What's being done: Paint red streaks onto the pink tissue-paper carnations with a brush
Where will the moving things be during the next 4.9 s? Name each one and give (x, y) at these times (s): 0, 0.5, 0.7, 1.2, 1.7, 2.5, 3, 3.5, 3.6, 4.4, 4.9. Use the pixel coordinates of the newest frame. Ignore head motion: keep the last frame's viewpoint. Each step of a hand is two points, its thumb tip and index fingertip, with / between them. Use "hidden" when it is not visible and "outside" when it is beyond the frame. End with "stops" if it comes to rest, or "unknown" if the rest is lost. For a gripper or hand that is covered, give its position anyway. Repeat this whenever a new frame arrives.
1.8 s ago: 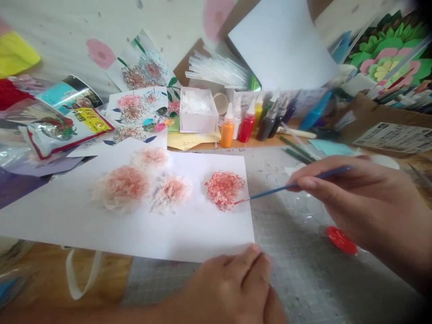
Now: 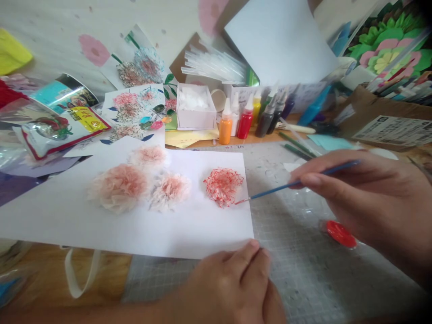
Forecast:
thin blue paintbrush: (295, 184) (290, 186) (295, 180) (295, 179) (292, 182) (302, 179) (303, 177) (301, 178) (298, 178) (297, 183) (294, 190)
left hand: (268, 304)/(266, 281) (267, 303)/(264, 283) (268, 305)/(266, 284) (266, 301)/(265, 282) (266, 297)/(264, 284) (264, 296)/(264, 282) (266, 300)/(264, 283) (268, 302)/(265, 283) (272, 304)/(266, 282) (268, 305)/(264, 280) (273, 306)/(267, 284)
right hand: (294, 174)/(297, 177) (293, 176)/(296, 179) (295, 172)/(300, 175) (299, 171)/(302, 175) (298, 174)/(302, 178) (304, 170)/(305, 171) (301, 172)/(303, 172) (302, 172)/(304, 172) (300, 172)/(303, 173) (299, 176)/(300, 178) (293, 182)/(296, 185)

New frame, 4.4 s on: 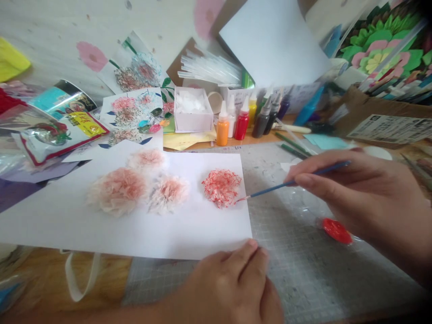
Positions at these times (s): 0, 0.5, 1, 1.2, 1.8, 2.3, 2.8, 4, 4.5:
thin blue paintbrush: (292, 183) (289, 190) (296, 209) (291, 212) (300, 218) (315, 214) (316, 203) (304, 203) (297, 199)
left hand: (267, 303)/(263, 279) (271, 304)/(266, 283) (268, 292)/(264, 282) (269, 291)/(265, 283) (268, 287)/(266, 281) (269, 290)/(266, 283) (266, 294)/(265, 281) (261, 291)/(262, 281) (263, 296)/(262, 280)
right hand: (293, 176)/(295, 177) (288, 181)/(291, 185) (295, 213)/(289, 205) (289, 216)/(284, 209) (297, 224)/(286, 218) (319, 229)/(304, 226) (307, 208)/(302, 200) (306, 201)/(303, 201) (298, 196)/(293, 199)

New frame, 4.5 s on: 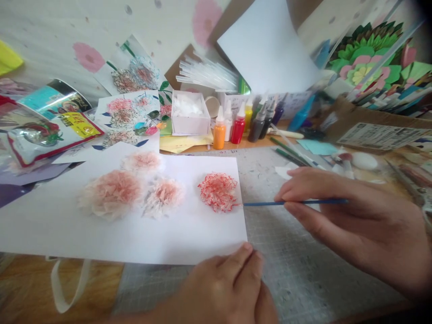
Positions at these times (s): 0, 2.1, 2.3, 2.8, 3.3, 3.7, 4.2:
thin blue paintbrush: (290, 202) (295, 194) (296, 187) (281, 182) (278, 182) (285, 179) (282, 181)
left hand: (258, 301)/(257, 284) (257, 299)/(257, 284) (255, 299)/(258, 285) (257, 295)/(256, 285) (259, 295)/(257, 284) (256, 289)/(257, 288) (255, 296)/(258, 286)
right hand: (291, 200)/(287, 203) (296, 196)/(295, 197) (292, 184)/(292, 183) (280, 180)/(283, 181) (274, 178)/(278, 179) (282, 173)/(285, 176) (283, 175)/(288, 178)

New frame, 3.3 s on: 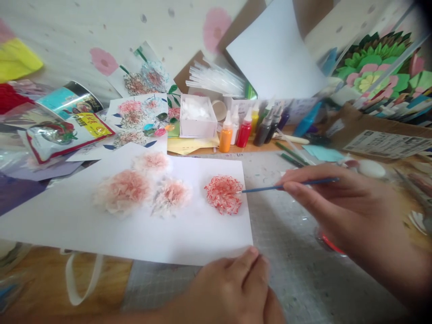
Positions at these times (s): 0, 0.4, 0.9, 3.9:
thin blue paintbrush: (286, 186) (294, 184) (290, 186) outside
white paper sheet with tissue carnations: (159, 206) (159, 206) (159, 206) (171, 204)
left hand: (265, 299)/(263, 288) (262, 293)/(263, 292) (261, 299)/(263, 290) (55, 163)/(62, 159)
right hand: (282, 182)/(286, 184) (291, 178)/(293, 181) (292, 180)/(296, 183) outside

